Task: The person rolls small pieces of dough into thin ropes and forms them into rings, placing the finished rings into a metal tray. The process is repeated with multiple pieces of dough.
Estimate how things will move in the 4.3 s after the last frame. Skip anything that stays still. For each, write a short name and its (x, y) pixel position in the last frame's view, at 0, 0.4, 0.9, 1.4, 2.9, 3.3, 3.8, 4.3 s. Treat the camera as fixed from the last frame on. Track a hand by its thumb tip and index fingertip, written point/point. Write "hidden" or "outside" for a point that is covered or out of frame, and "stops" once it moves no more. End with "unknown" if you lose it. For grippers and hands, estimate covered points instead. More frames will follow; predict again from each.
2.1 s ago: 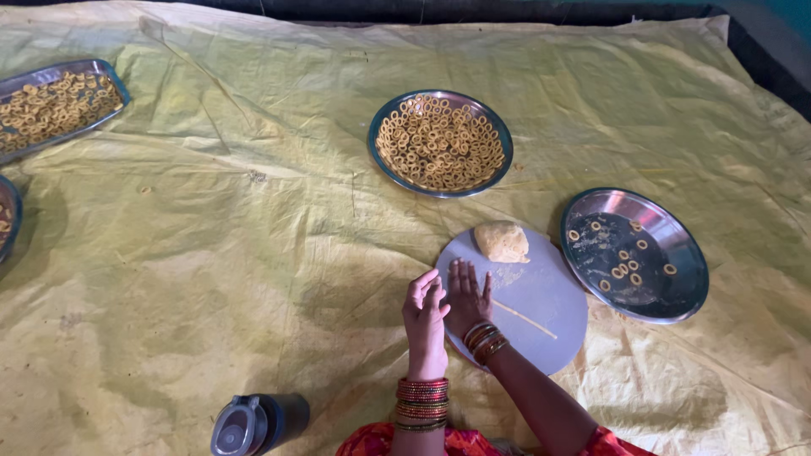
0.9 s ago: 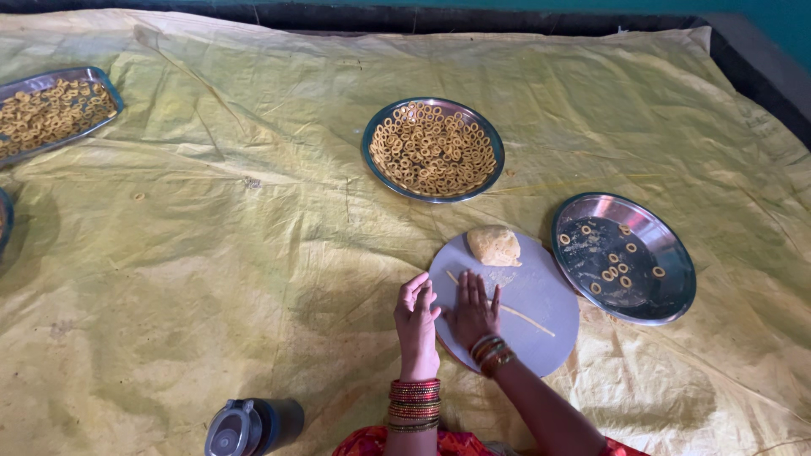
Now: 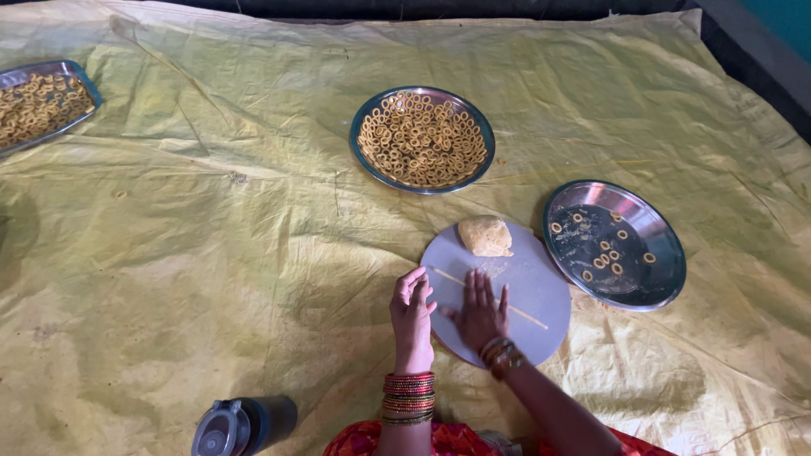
thin dough rope: (492, 298) (488, 314) (489, 313) (491, 301) (487, 308) (483, 313) (483, 321) (480, 323)
left hand: (423, 277)/(423, 269) (424, 275)/(423, 267) (426, 277)/(425, 268) (425, 277)/(425, 270) (408, 273)/(410, 266) stops
right hand: (443, 307)/(473, 272) (435, 345)/(460, 301) (436, 338)/(463, 295) (442, 304)/(471, 270) (425, 299)/(434, 261) (420, 306)/(428, 266) (433, 317)/(457, 279) (446, 362)/(471, 317)

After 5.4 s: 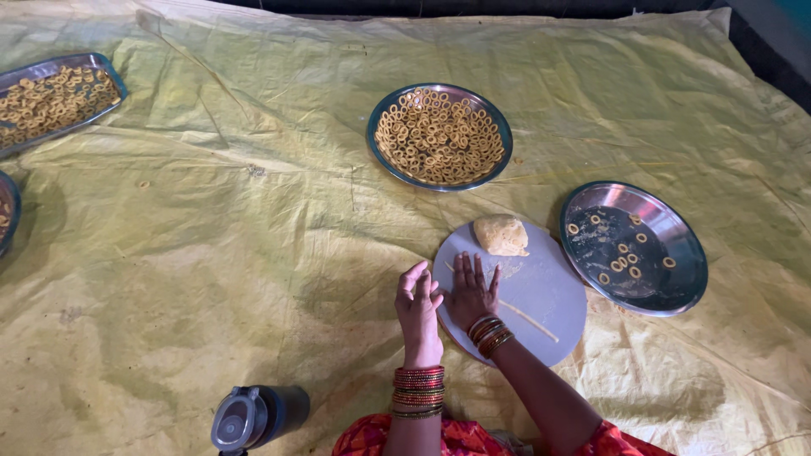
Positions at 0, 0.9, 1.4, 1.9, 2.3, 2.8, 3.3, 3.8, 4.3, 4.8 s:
thin dough rope: (503, 303) (506, 291) (500, 301) (497, 308) (510, 289) (511, 286) (510, 292) (509, 292) (508, 305) (510, 303)
left hand: (425, 272)/(425, 263) (427, 272)/(428, 263) (431, 275)/(432, 268) (434, 275)/(435, 268) (436, 275)/(437, 269) (437, 277)/(438, 270) (441, 275)/(442, 269) (445, 276)/(446, 271) (449, 280)/(450, 273) (453, 283)/(455, 277)
right hand: (443, 290)/(460, 255) (489, 294)/(518, 269) (455, 327)/(489, 290) (465, 345)/(498, 304) (489, 303)/(526, 276) (494, 297)/(532, 270) (493, 311)/(525, 283) (478, 324)/(509, 289) (483, 351)/(511, 309) (489, 341)/(524, 304)

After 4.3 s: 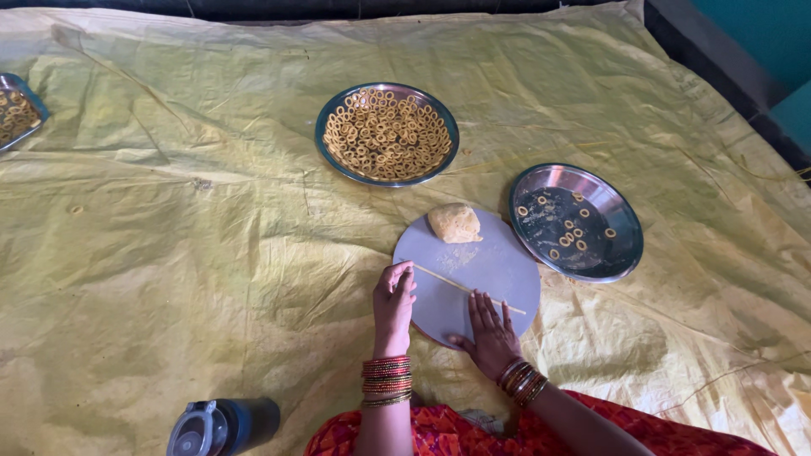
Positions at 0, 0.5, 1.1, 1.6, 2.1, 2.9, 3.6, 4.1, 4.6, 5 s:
thin dough rope: (469, 290) (471, 288) (473, 280) (474, 276) (473, 284) (478, 286) (467, 298) (476, 285) (460, 307) (461, 309)
left hand: (408, 270)/(410, 264) (413, 273)/(415, 267) (411, 276)/(412, 270) (409, 276)/(411, 274) (411, 280)/(412, 277) (415, 279)/(416, 276) (416, 280)/(416, 276) (414, 281)/(414, 276) (396, 273)/(396, 267) (386, 273)/(379, 263)
right hand: (449, 337)/(472, 293) (453, 326)/(484, 287) (470, 308)/(501, 277) (477, 297)/(510, 266) (481, 310)/(512, 278) (489, 333)/(522, 300) (485, 361)/(512, 319) (486, 333)/(516, 297) (445, 354)/(441, 312) (414, 285)/(416, 276)

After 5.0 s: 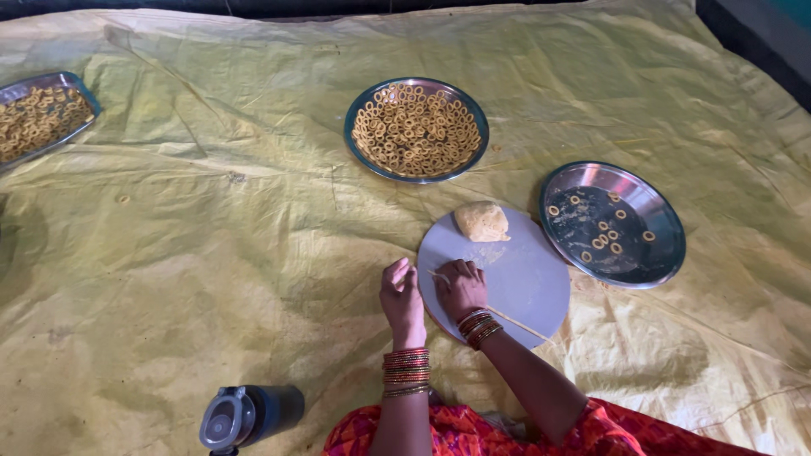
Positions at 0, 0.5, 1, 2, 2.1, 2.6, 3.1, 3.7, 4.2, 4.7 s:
left hand: (412, 269)/(405, 259) (441, 287)/(441, 294) (442, 297)/(444, 291) (480, 301)/(482, 296) (481, 299)/(483, 296) (488, 294)/(489, 285) (481, 292)/(476, 281) (475, 294)/(472, 283) (473, 304)/(473, 292) (474, 306)/(467, 290)
right hand: (440, 282)/(442, 273) (450, 302)/(448, 293) (526, 332)/(522, 318) (482, 315)/(484, 300) (483, 310)/(480, 300) (491, 309)/(482, 296) (483, 312)/(483, 298) stops

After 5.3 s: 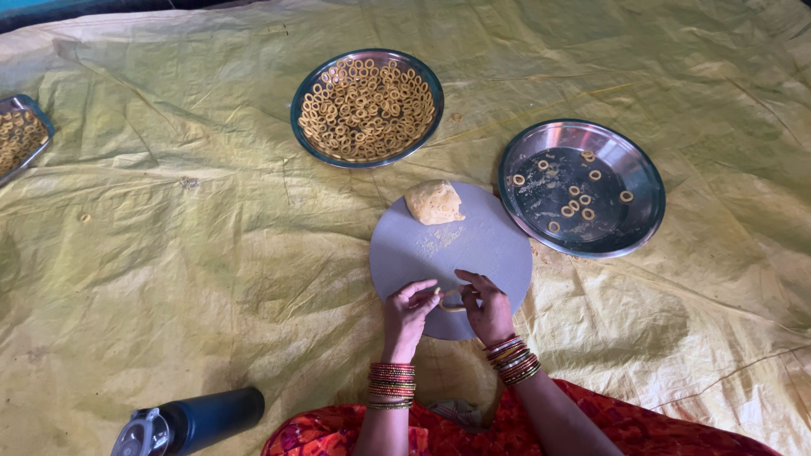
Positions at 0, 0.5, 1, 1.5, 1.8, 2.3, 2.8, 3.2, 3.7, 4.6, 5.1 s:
thin dough rope: (450, 308) (453, 310) (453, 310) (445, 305) (443, 298) (468, 272) (465, 288) (443, 288) (439, 295) (457, 296) (474, 291)
small dough ring: (437, 291) (454, 291) (462, 284) (525, 162) stops
left hand: (438, 295)/(434, 280) (439, 287)/(445, 271) (433, 290)/(434, 281) (423, 288)/(427, 280) (428, 291)/(431, 276) (439, 288)/(451, 286) (460, 313)/(460, 286) (430, 284)/(427, 268) (427, 285)/(432, 275) (441, 301)/(438, 285) (440, 297)/(431, 275)
right hand: (469, 291)/(458, 272) (472, 280)/(452, 290) (479, 286)/(465, 283) (443, 314)/(452, 291) (445, 312)/(443, 303) (484, 276)/(476, 275) (479, 281)/(472, 272) (454, 297)/(451, 287) (442, 305)/(439, 292) (456, 297)/(449, 285) (468, 290)/(463, 264)

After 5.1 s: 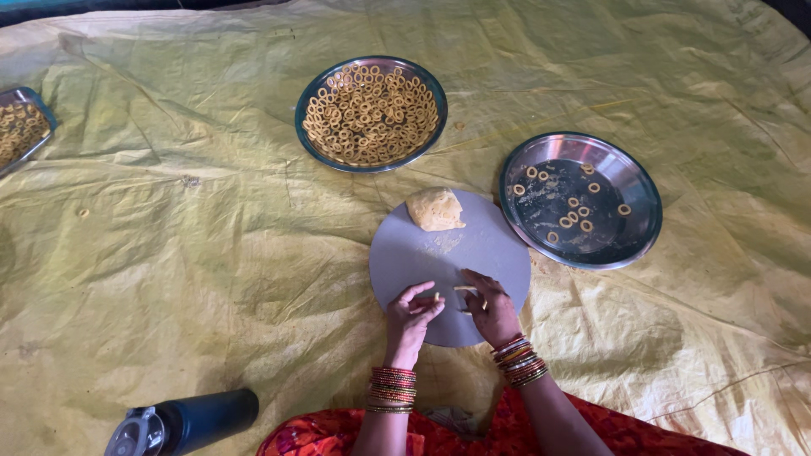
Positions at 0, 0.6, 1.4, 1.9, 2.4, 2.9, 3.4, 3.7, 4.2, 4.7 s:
thin dough rope: (476, 298) (480, 303) (480, 303) (451, 296) (449, 299) (448, 293) (441, 296) (442, 300) (446, 301) (450, 293)
small dough ring: (437, 298) (453, 301) (548, 173) stops
left hand: (442, 302)/(433, 280) (444, 297)/(443, 274) (442, 298)/(442, 286) (438, 298)/(441, 294) (440, 294)/(442, 282) (436, 292)/(434, 279) (437, 294)/(434, 283) (442, 300)/(441, 285) (443, 303)/(440, 282) (451, 304)/(448, 286)
right hand: (470, 297)/(466, 270) (467, 297)/(452, 298) (484, 287)/(488, 270) (456, 303)/(454, 294) (454, 310)/(450, 289) (455, 304)/(454, 286) (448, 307)/(445, 296) (449, 307)/(447, 296) (477, 287)/(473, 273) (465, 296)/(458, 278)

